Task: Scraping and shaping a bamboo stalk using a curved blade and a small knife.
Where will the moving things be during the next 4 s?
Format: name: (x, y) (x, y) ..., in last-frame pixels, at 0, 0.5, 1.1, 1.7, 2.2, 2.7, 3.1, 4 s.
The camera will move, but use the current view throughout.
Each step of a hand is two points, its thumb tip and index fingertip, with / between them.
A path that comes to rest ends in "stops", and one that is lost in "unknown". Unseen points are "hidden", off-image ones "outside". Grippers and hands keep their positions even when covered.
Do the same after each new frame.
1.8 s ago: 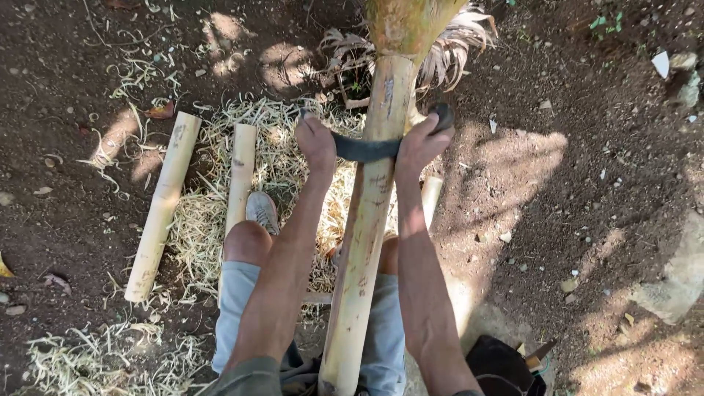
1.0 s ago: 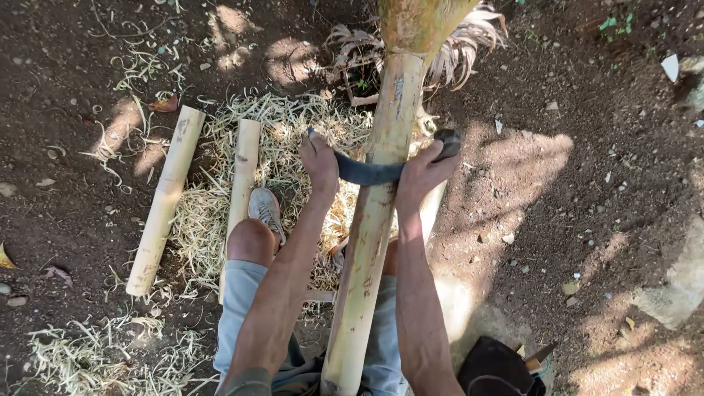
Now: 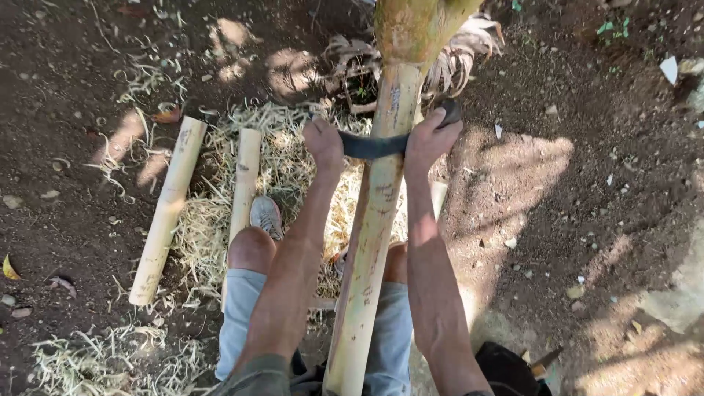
curved dark blade with handle: (386, 146) (380, 152) (378, 182) (378, 172) (386, 182) (385, 168) (389, 145) (383, 189)
left hand: (318, 116)/(332, 122) (313, 127)/(322, 134) (312, 155)/(321, 162) (315, 143)/(323, 150) (316, 140)/(330, 146) (319, 128)/(332, 136) (320, 103)/(333, 111) (323, 138)/(332, 145)
right hand: (440, 110)/(444, 110) (432, 112)/(436, 116) (430, 143)/(438, 142) (432, 135)/(450, 135) (440, 152)/(440, 148) (438, 140)/(441, 133) (441, 116)/(442, 121) (432, 165)/(430, 162)

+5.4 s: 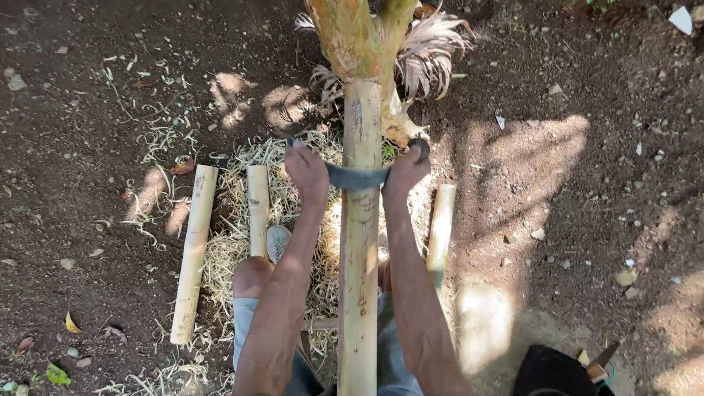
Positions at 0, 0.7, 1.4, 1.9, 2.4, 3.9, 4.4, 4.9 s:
curved dark blade with handle: (368, 179) (372, 200) (383, 193) (393, 169) (394, 118) (387, 131) (385, 137) (386, 162)
left hand: (299, 142)/(311, 150) (299, 161)/(308, 169) (328, 155)/(327, 145) (362, 148)/(358, 141) (359, 112)/(354, 102) (351, 129)/(344, 123) (346, 138)/(344, 137) (347, 162)/(343, 163)
right hand: (415, 148)/(411, 146) (415, 170)/(426, 170) (395, 204)/(393, 194) (398, 188)/(398, 179) (382, 125)/(399, 115) (375, 141)/(393, 119) (374, 148)/(392, 128) (378, 173)/(396, 150)

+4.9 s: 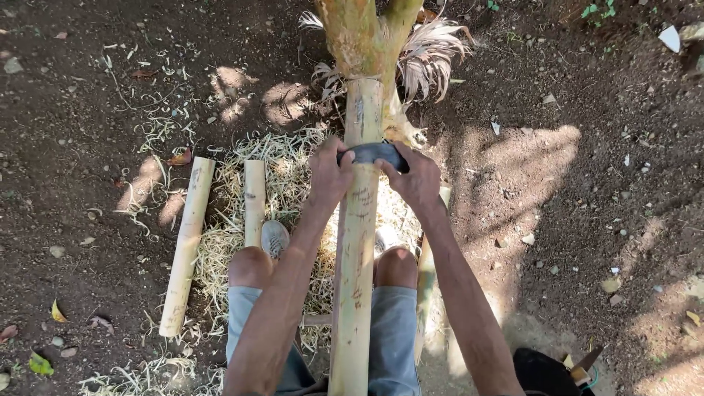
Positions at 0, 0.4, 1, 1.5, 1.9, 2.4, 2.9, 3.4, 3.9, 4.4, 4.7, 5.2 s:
curved dark blade with handle: (385, 152) (383, 109) (384, 132) (383, 133) (384, 131) (389, 138) (393, 141) (389, 152) (376, 198) (395, 153) (398, 130) (386, 194)
left hand: (347, 151)/(344, 152) (348, 112)/(345, 111) (348, 137)/(346, 140) (349, 134)/(346, 137) (349, 133)/(345, 135) (350, 137)/(347, 141) (359, 136)/(354, 133) (352, 148)/(350, 151) (339, 202)/(332, 200) (363, 147)/(357, 143) (370, 123)/(365, 115) (359, 192)/(353, 184)
right hand: (377, 162)/(396, 141) (372, 119)/(390, 102) (373, 142)/(390, 126) (373, 144)/(393, 123) (373, 141)/(393, 120) (379, 149)/(394, 129) (382, 151)/(399, 136) (378, 161)/(400, 145) (366, 212)/(379, 189) (385, 156)/(403, 157) (395, 130)/(407, 125) (386, 195)/(394, 196)

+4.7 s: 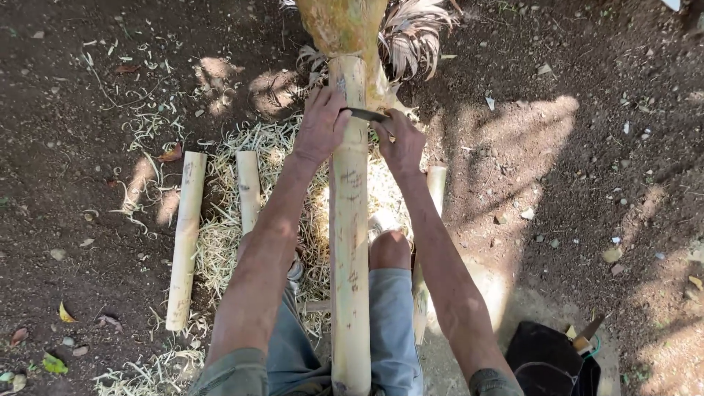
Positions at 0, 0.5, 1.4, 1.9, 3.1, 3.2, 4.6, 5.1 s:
curved dark blade with handle: (377, 118) (369, 185) (371, 150) (365, 121) (377, 179) (374, 185) (386, 177) (372, 112)
left hand: (348, 112)/(342, 104) (340, 184)/(334, 177) (336, 151)/(329, 148) (336, 116)/(331, 113) (362, 245)/(358, 244) (359, 237)/(353, 232) (303, 243)/(309, 245) (264, 238)/(268, 244)
right hand: (375, 118)/(386, 112) (369, 186)/(378, 186) (368, 154)/(384, 157) (364, 126)/(382, 130) (378, 189)/(392, 194) (374, 198)/(388, 203) (387, 186)/(406, 183) (379, 121)/(394, 125)

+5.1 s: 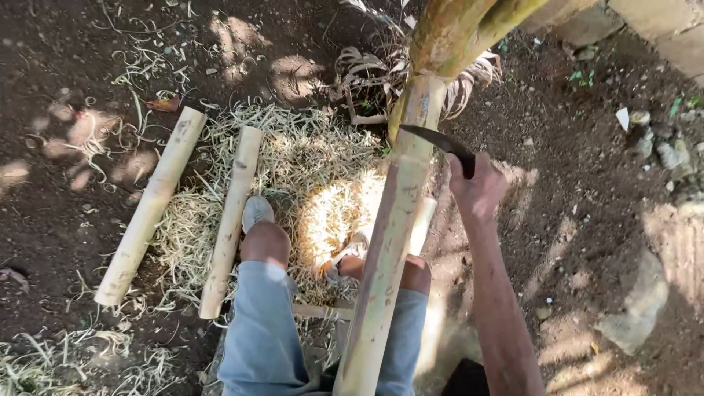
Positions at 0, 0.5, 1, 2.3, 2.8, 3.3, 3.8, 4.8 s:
curved dark blade with handle: (451, 145) (437, 177) (437, 154) (457, 147) (440, 167) (448, 157) (448, 165) (453, 154)
left hand: (275, 229)/(275, 237) (281, 231)/(282, 237) (292, 288)/(292, 291) unknown
right hand: (455, 156)/(466, 164) (437, 182)/(448, 186) (436, 157)/(446, 170) (459, 156)/(464, 170) (442, 170)/(453, 176) (453, 164)/(464, 173) (449, 172)/(464, 184) (451, 164)/(458, 176)

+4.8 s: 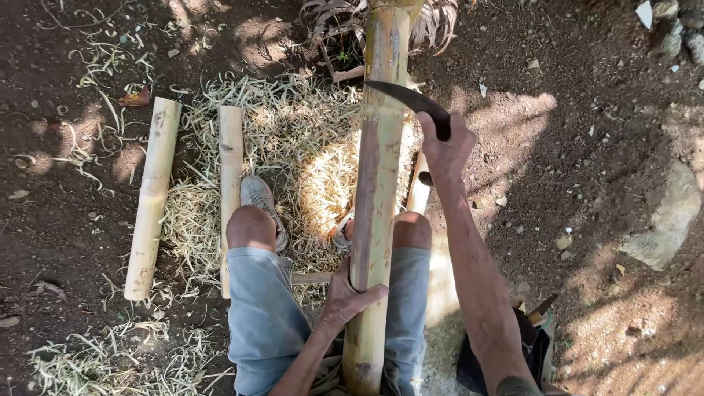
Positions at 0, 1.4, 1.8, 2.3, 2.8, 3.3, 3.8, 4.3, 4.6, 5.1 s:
curved dark blade with handle: (424, 105) (443, 102) (435, 128) (408, 140) (415, 91) (417, 62) (408, 107) (413, 77) (404, 104) (404, 66)
long scraped bamboo stalk: (376, 192) (379, 177) (374, 175) (368, 191) stops
left hand: (385, 290)/(377, 260) (380, 229)/(361, 206) (378, 220)/(354, 199) (370, 177)/(357, 157) (381, 91)/(383, 79) (378, 53)/(376, 54) (366, 107)/(368, 110) (376, 70)/(373, 71) (364, 103)/(363, 104) (364, 61)/(359, 62)
right hand: (422, 116)/(432, 128) (437, 114)/(442, 130) (430, 139)/(434, 154) (405, 147)/(426, 153) (405, 101)/(423, 95) (401, 69)/(421, 47) (398, 118)/(408, 97) (400, 85)/(416, 66) (397, 118)/(409, 90) (395, 82)/(419, 55)

